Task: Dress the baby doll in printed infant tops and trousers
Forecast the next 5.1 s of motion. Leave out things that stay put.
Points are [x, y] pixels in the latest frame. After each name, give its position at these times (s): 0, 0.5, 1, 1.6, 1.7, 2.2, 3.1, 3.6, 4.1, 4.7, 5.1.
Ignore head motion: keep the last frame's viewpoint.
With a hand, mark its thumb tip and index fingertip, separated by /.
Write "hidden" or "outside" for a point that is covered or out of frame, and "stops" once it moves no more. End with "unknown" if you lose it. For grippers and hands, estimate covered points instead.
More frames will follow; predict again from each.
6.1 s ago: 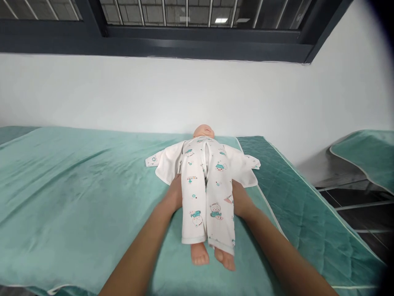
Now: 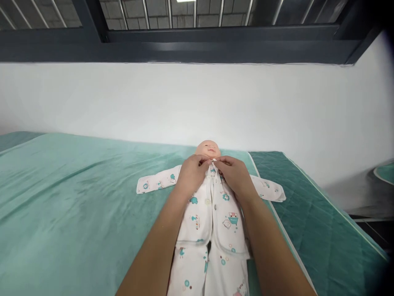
right hand: [216, 163]/[213, 165] [215, 163]/[213, 161] [214, 162]/[212, 160] [209, 168]/[211, 164] [209, 168]/[211, 164] [209, 171]/[212, 165] [209, 170]/[209, 163] [213, 167]/[211, 163] [213, 167]/[213, 162] [214, 167]/[212, 162] [219, 163]/[216, 160]

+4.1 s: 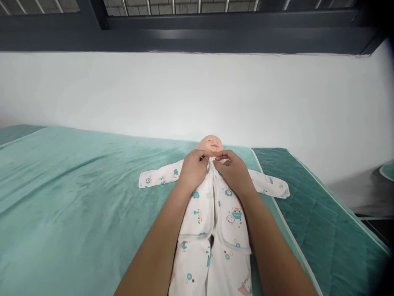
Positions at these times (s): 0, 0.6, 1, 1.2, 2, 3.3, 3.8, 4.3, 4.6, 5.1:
left hand: [208, 157]/[215, 156] [205, 158]/[214, 158] [205, 157]/[217, 154] [205, 158]/[217, 156] [204, 157]/[216, 156] [212, 175]/[215, 176] [215, 175]/[217, 178] [216, 177]/[215, 176] [216, 177]/[215, 173] [215, 181]/[214, 180]
right hand: [216, 162]/[216, 157] [217, 162]/[215, 157] [223, 158]/[219, 155] [225, 158]/[220, 155] [223, 158]/[218, 156] [218, 182]/[222, 184] [222, 178]/[220, 178] [215, 184]/[216, 177] [214, 186]/[214, 176] [214, 210]/[227, 208]

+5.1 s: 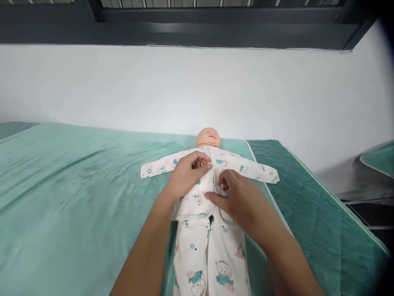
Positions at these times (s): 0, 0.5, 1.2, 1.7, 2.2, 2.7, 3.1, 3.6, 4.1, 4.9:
left hand: [212, 166]/[211, 165] [214, 182]/[210, 185] [216, 184]/[212, 184] [218, 185]/[211, 183] [213, 184]/[210, 182] [215, 186]/[212, 182] [211, 192]/[212, 187] [212, 183]/[203, 195] [201, 158]/[204, 157] [214, 160]/[216, 148]
right hand: [211, 191]/[223, 189] [218, 180]/[225, 191] [217, 175]/[219, 190] [219, 173]/[219, 185] [215, 185]/[214, 183] [214, 184]/[216, 183] [216, 185]/[218, 184] [223, 178]/[225, 179] [234, 165]/[233, 159] [216, 173]/[214, 157]

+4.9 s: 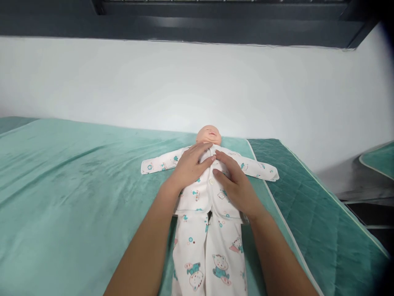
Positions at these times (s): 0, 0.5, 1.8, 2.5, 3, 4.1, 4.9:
white infant top with teal print: [209, 177] [210, 178] [210, 179] [210, 190] stops
white infant trousers with teal print: [209, 254] [209, 254] [209, 254] [209, 254] [209, 254] [210, 238] [211, 236]
left hand: [214, 157]/[217, 145] [211, 157]/[216, 146] [139, 173]/[144, 157] [155, 228]/[160, 209] outside outside outside
right hand: [216, 169]/[214, 154] [215, 159]/[209, 149] [263, 185]/[270, 175] [263, 248]/[264, 224] outside outside outside

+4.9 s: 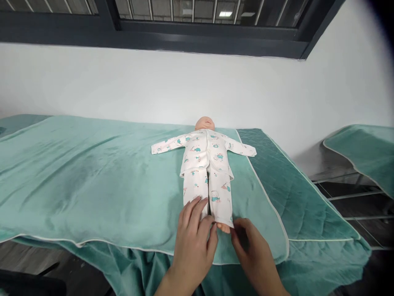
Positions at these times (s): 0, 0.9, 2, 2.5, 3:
left hand: [209, 228]/[216, 221] [193, 150]/[191, 151] [163, 141]/[168, 140] [155, 144]/[157, 139] [156, 146]/[152, 143]
right hand: [233, 231]/[232, 226] [224, 150]/[221, 154] [247, 143]/[238, 143] [249, 145]/[242, 141] [246, 147]/[242, 143]

